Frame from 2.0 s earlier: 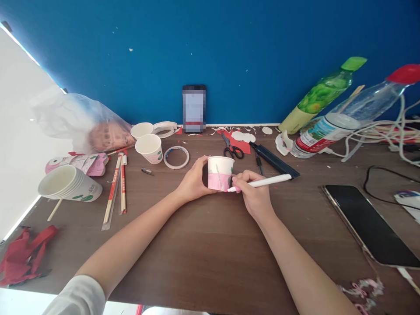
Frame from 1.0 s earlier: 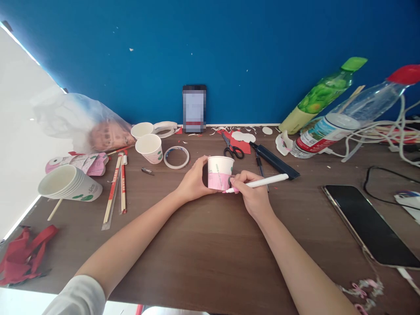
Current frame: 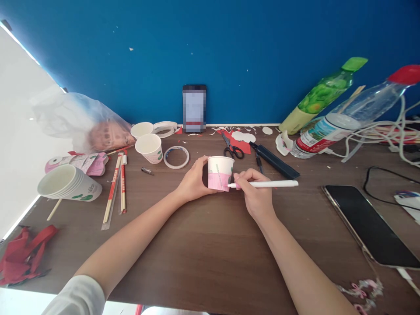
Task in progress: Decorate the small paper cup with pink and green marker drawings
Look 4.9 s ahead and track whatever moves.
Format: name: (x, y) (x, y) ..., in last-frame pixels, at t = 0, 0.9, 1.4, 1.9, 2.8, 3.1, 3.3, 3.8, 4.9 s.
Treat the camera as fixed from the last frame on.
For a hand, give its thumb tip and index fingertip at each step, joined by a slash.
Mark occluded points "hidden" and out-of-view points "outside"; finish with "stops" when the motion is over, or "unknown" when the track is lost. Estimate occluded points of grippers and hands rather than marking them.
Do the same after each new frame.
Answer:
white marker with pink tip: (264, 185) (261, 184) (267, 181) (262, 198) (260, 197) (261, 197) (260, 195) (265, 194) (249, 206)
left hand: (223, 193)/(211, 157) (223, 193)/(212, 158) (223, 189)/(212, 156) (216, 185)/(213, 153) (214, 184)/(212, 153) (215, 184)/(213, 153) (215, 184)/(213, 153) (216, 184)/(212, 151) (220, 181)/(220, 159)
right hand: (233, 174)/(242, 187) (231, 177)/(239, 190) (255, 165)/(240, 179) (230, 180)/(236, 183) (229, 181)/(235, 185) (229, 183)/(235, 186) (230, 180)/(236, 184) (231, 182)/(239, 192) (223, 190)/(224, 191)

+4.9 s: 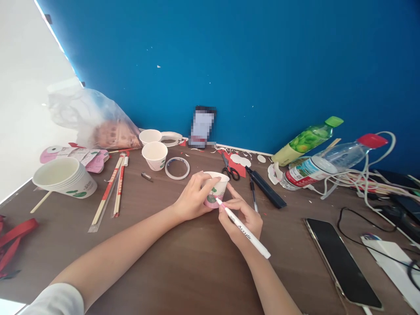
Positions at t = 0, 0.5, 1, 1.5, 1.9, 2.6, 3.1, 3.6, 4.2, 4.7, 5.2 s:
white marker with pink tip: (243, 228) (242, 227) (243, 224) (245, 223) (246, 225) (249, 220) (250, 221) (264, 215) (251, 214) stops
left hand: (217, 199)/(222, 178) (218, 198)/(223, 178) (218, 197)/(222, 178) (216, 196)/(221, 178) (216, 196)/(221, 178) (216, 196)/(220, 177) (216, 197)/(220, 177) (213, 195)/(218, 170) stops
right hand: (220, 208)/(221, 209) (221, 206)/(221, 208) (221, 203)/(222, 205) (222, 203)/(225, 205) (223, 204)/(227, 207) (226, 198)/(230, 202) (227, 198)/(233, 203) (247, 192)/(240, 195) (229, 195)/(230, 195) stops

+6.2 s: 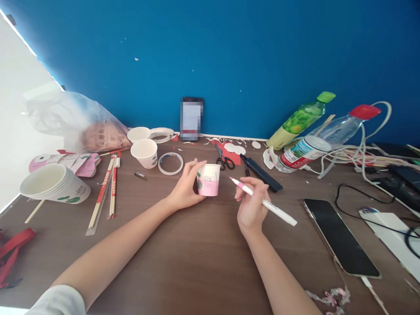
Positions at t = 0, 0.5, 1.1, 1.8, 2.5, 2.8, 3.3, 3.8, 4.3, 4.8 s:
white marker with pink tip: (263, 201) (249, 204) (250, 204) (255, 202) (247, 203) (249, 203) (249, 202) (250, 203) (256, 199) (254, 202)
right hand: (261, 182)/(241, 180) (225, 188)/(228, 191) (227, 187)/(230, 190) (232, 186)/(234, 188) (224, 187)/(227, 192) (226, 187)/(228, 190) (226, 185)/(229, 188) (227, 187)/(230, 190) (234, 183)/(240, 190) (229, 187)/(233, 189)

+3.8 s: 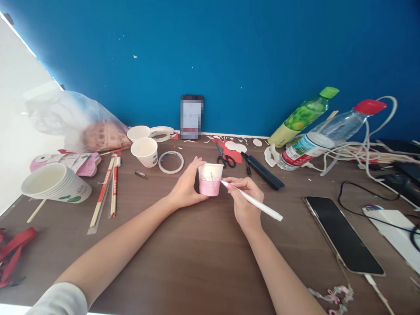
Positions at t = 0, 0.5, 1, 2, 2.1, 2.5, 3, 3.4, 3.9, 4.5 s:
white marker with pink tip: (251, 200) (257, 196) (255, 199) (257, 198) (257, 197) (261, 195) (253, 197) (251, 197) (253, 198) (254, 198)
right hand: (228, 185)/(231, 188) (235, 181)/(241, 188) (230, 185)/(234, 187) (231, 185)/(236, 187) (231, 185)/(237, 188) (238, 184)/(243, 189) (230, 184)/(233, 186) (226, 184)/(229, 187) (229, 183)/(233, 186) (230, 186)/(234, 189)

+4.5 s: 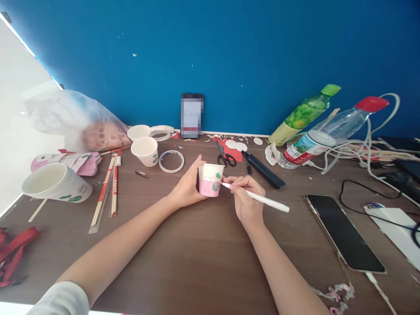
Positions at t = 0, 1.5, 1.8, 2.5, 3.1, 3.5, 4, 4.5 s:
white marker with pink tip: (255, 197) (253, 196) (254, 196) (257, 193) (250, 202) (247, 200) (251, 201) (257, 197)
right hand: (230, 185)/(235, 188) (227, 182)/(231, 185) (229, 182)/(233, 185) (235, 180)/(239, 185) (224, 186)/(225, 189) (224, 185)/(224, 187) (226, 184)/(229, 189) (233, 182)/(236, 187)

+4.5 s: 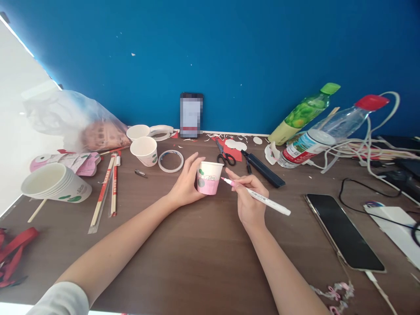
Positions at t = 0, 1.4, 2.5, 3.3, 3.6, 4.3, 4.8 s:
white marker with pink tip: (257, 196) (253, 197) (253, 199) (252, 197) (252, 197) (257, 193) (248, 204)
right hand: (232, 181)/(235, 186) (229, 182)/(234, 189) (228, 184)/(230, 187) (227, 181)/(230, 185) (228, 181)/(232, 185) (233, 178)/(236, 182) (223, 187)/(226, 189)

